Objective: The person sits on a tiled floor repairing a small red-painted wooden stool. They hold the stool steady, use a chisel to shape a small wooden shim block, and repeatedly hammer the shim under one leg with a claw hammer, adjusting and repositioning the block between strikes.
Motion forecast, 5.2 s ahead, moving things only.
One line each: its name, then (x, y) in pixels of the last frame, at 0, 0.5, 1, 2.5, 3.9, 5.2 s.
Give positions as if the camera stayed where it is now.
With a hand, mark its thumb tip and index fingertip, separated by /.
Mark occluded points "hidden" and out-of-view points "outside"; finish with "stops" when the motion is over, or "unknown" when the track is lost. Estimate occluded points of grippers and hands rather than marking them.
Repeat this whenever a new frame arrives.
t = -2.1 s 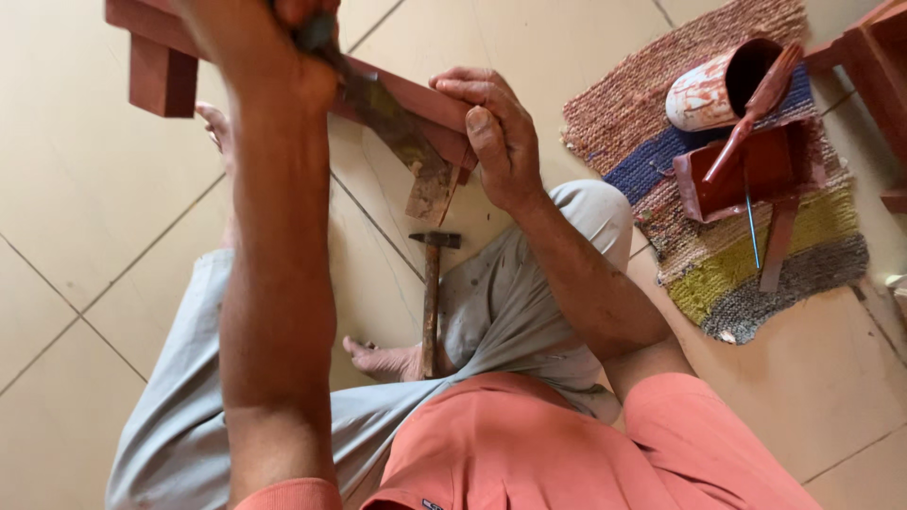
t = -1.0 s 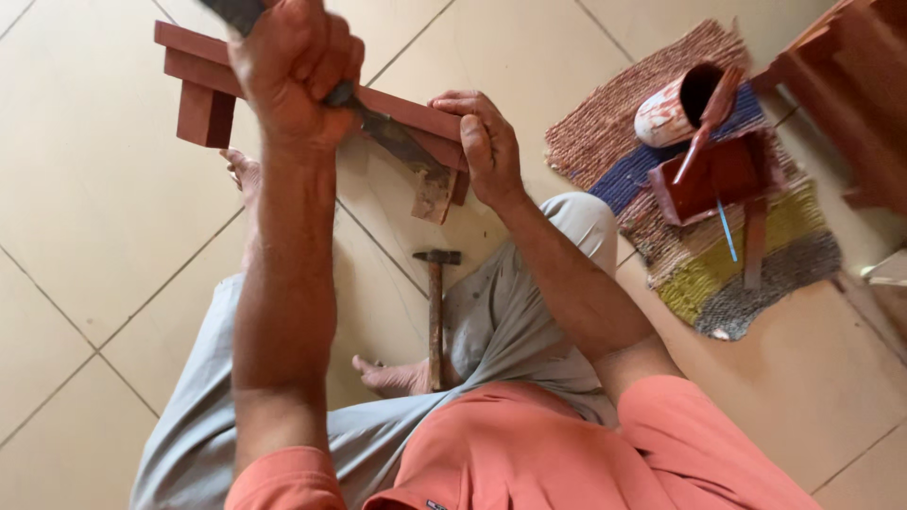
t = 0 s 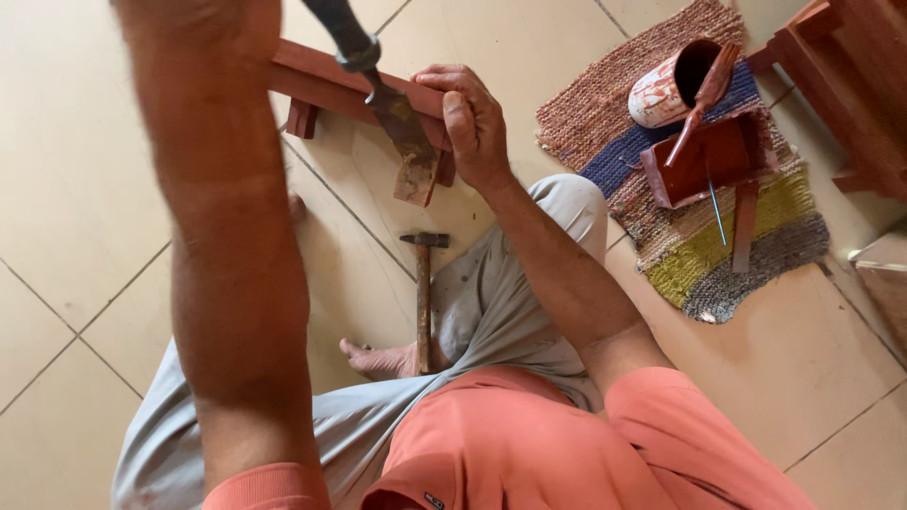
red wooden stool: (323, 82) (350, 96) (292, 73) (324, 91) (321, 108) (315, 103)
blue-handled chisel: (368, 74) (333, 89) (165, 191) (396, 222) stops
wooden-handled hammer: (424, 295) (424, 295) (424, 295) (310, 274) (278, 154) (360, 221)
small wooden block: (417, 178) (417, 178) (417, 178) (404, 170) (393, 189) (433, 166)
left hand: outside (135, 48)/(140, 33) outside (335, 261)/(303, 239) (293, 211)/(277, 150) (386, 253)/(384, 226)
right hand: (451, 96)/(424, 86) (455, 97)/(425, 93) (457, 83)/(429, 78) (437, 152)/(401, 138) (429, 167)/(391, 146) (470, 152)/(423, 141)

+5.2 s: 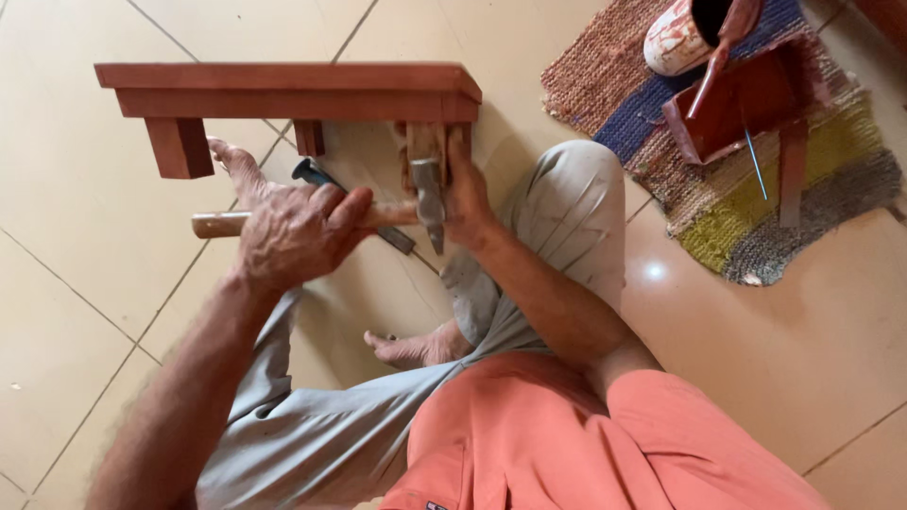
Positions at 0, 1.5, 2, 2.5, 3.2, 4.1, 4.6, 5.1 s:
red wooden stool: (295, 99) (305, 99) (310, 111) (313, 109) (373, 86) (440, 87) (418, 104) (310, 101)
wooden-handled hammer: (347, 215) (432, 244) (356, 268) (394, 253) (409, 172) (536, 165) (482, 122) (328, 220)
small wooden block: (422, 149) (426, 142) (417, 164) (414, 162) hidden hidden (399, 157) (405, 152)
left hand: (380, 245)/(374, 218) (396, 252)/(422, 235) (394, 276)/(402, 246) (418, 264)/(408, 239) (468, 190)/(471, 157) (536, 197)/(589, 122) (476, 173)/(477, 91) (327, 206)/(343, 209)
right hand: (461, 128)/(412, 123) (459, 125)/(416, 117) (455, 133)/(414, 127) (446, 130)/(408, 132) (426, 129)/(398, 125) (403, 137)/(386, 119) (433, 116)/(396, 108) (440, 112)/(394, 109)

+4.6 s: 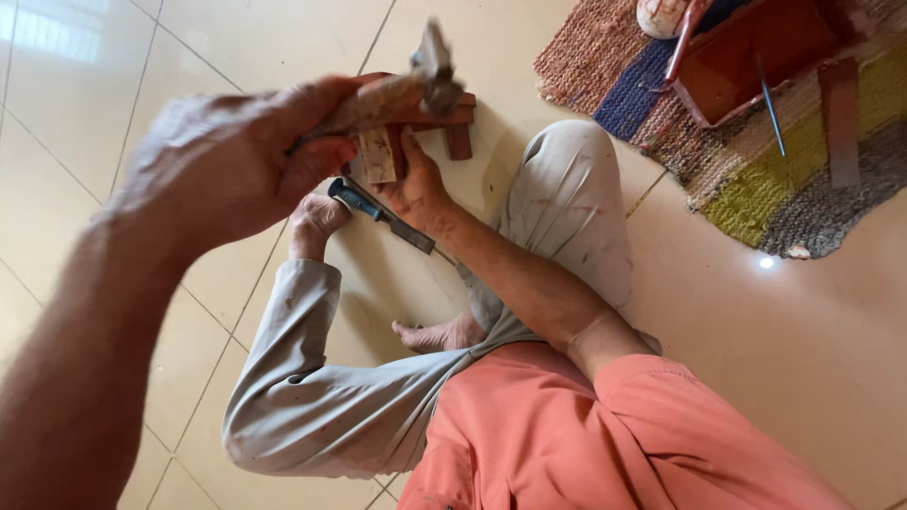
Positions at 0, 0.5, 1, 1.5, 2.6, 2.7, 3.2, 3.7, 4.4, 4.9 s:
red wooden stool: (390, 108) (298, 119) (294, 120) (297, 125) (319, 113) (325, 120) (319, 118) (406, 109) (348, 122) (401, 124)
wooden-handled hammer: (357, 111) (307, 212) (341, 228) (388, 233) (329, 208) (260, 208) (313, 206) (304, 130) (411, 32) (360, 70)
small wooden block: (380, 156) (384, 151) (389, 154) (387, 143) (380, 171) (380, 161) (379, 165) (382, 166) (379, 168) (370, 177)
left hand: (352, 152)/(357, 87) (301, 200)/(323, 203) (314, 217)/(340, 221) (371, 237)/(388, 230) (321, 221)/(339, 214) (272, 211)/(293, 201) (308, 202)/(320, 202) (370, 137)/(359, 115) (369, 71)/(360, 72) (392, 108)/(398, 68)
right hand: (405, 116)/(371, 114) (408, 112)/(370, 116) (416, 116)/(380, 117) (415, 127)/(382, 132) (404, 127)/(371, 126) (409, 124)/(371, 122) (409, 121)/(368, 123) (407, 126)/(370, 130) (407, 122)/(366, 127) (399, 141)/(362, 141)

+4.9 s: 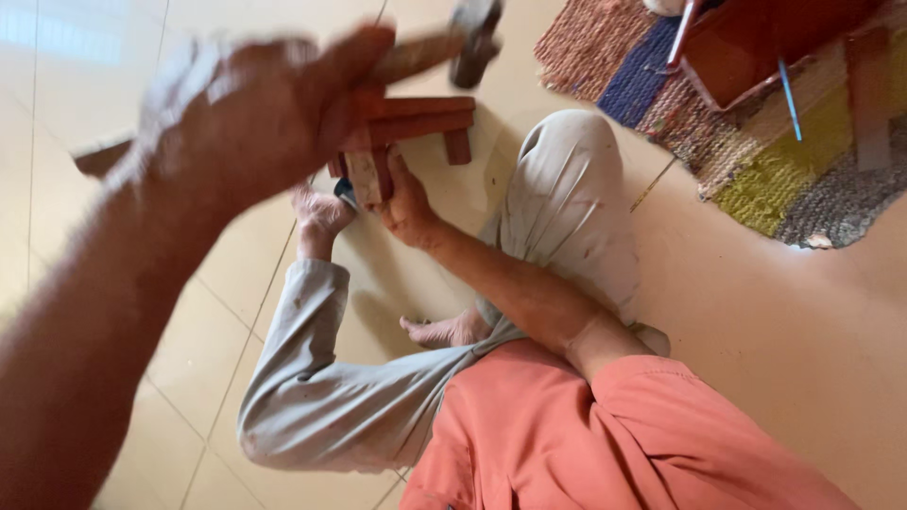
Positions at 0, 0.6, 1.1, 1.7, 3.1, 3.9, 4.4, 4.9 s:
red wooden stool: (397, 120) (315, 127) (305, 129) (277, 140) (274, 140) (276, 139) (323, 140) (323, 140)
wooden-handled hammer: (333, 78) (238, 198) (241, 193) (343, 256) (457, 258) (309, 244) (435, 279) (456, 287)
left hand: (366, 115)/(374, 72) (327, 204)/(356, 141) (294, 211)/(292, 152) (334, 256)/(322, 226) (466, 299)/(440, 247) (322, 280)/(302, 239) (446, 263)/(443, 255) (461, 258)/(449, 239)
right hand: (395, 138)/(359, 140) (362, 159)/(355, 137) (370, 144)/(348, 143) (404, 131)/(369, 131) (401, 130)/(364, 134) (401, 128)/(358, 132) (438, 202)/(423, 182) (655, 95)/(672, 77)

